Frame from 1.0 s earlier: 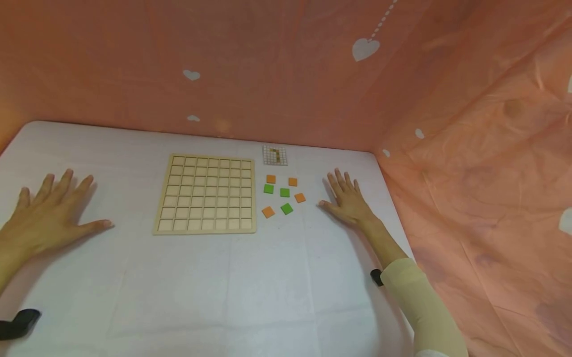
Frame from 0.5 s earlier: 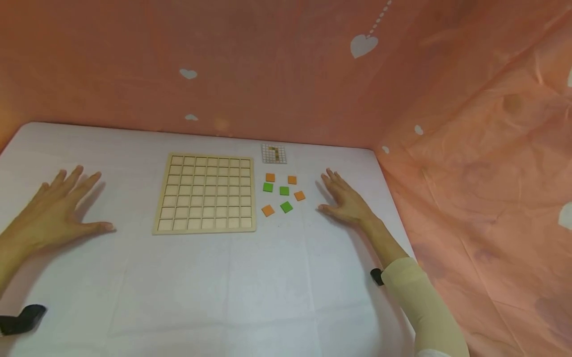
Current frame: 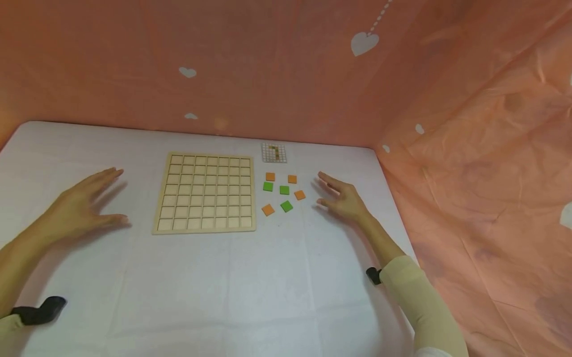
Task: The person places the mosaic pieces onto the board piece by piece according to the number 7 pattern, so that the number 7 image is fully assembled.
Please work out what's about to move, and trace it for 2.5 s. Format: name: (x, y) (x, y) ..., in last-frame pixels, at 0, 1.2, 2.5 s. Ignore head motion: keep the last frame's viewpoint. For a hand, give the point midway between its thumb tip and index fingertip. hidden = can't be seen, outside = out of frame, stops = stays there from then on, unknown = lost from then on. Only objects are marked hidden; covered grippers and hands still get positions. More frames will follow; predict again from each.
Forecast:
orange square mosaic tile: (299, 194) (299, 194) (290, 185)
left hand: (121, 196) (157, 189) (163, 189)
right hand: (314, 188) (296, 193) (285, 184)

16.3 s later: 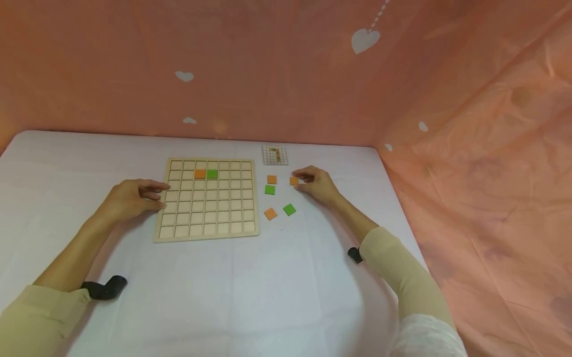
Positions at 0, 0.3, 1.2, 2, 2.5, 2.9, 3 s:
orange square mosaic tile: hidden (293, 180) (290, 175) (268, 168) (251, 166) (237, 168) (234, 169)

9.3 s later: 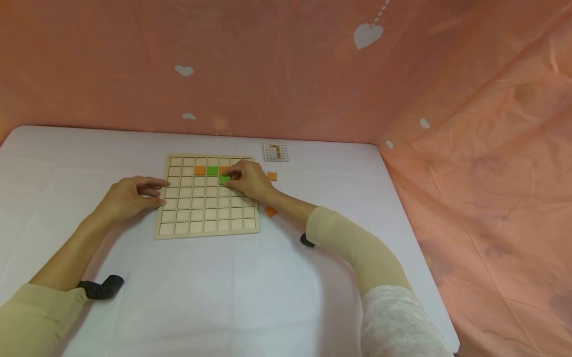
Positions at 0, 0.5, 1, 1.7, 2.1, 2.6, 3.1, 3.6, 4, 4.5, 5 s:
orange square mosaic tile: (273, 177) (273, 177) (273, 177) (273, 177) (273, 177) (273, 177) (271, 177) (273, 176) (269, 177) (252, 182) (237, 186)
right hand: (219, 180) (218, 181) (223, 179) (250, 172) (264, 171) (268, 175) (267, 176) (268, 174) (265, 177) (249, 183) (232, 186)

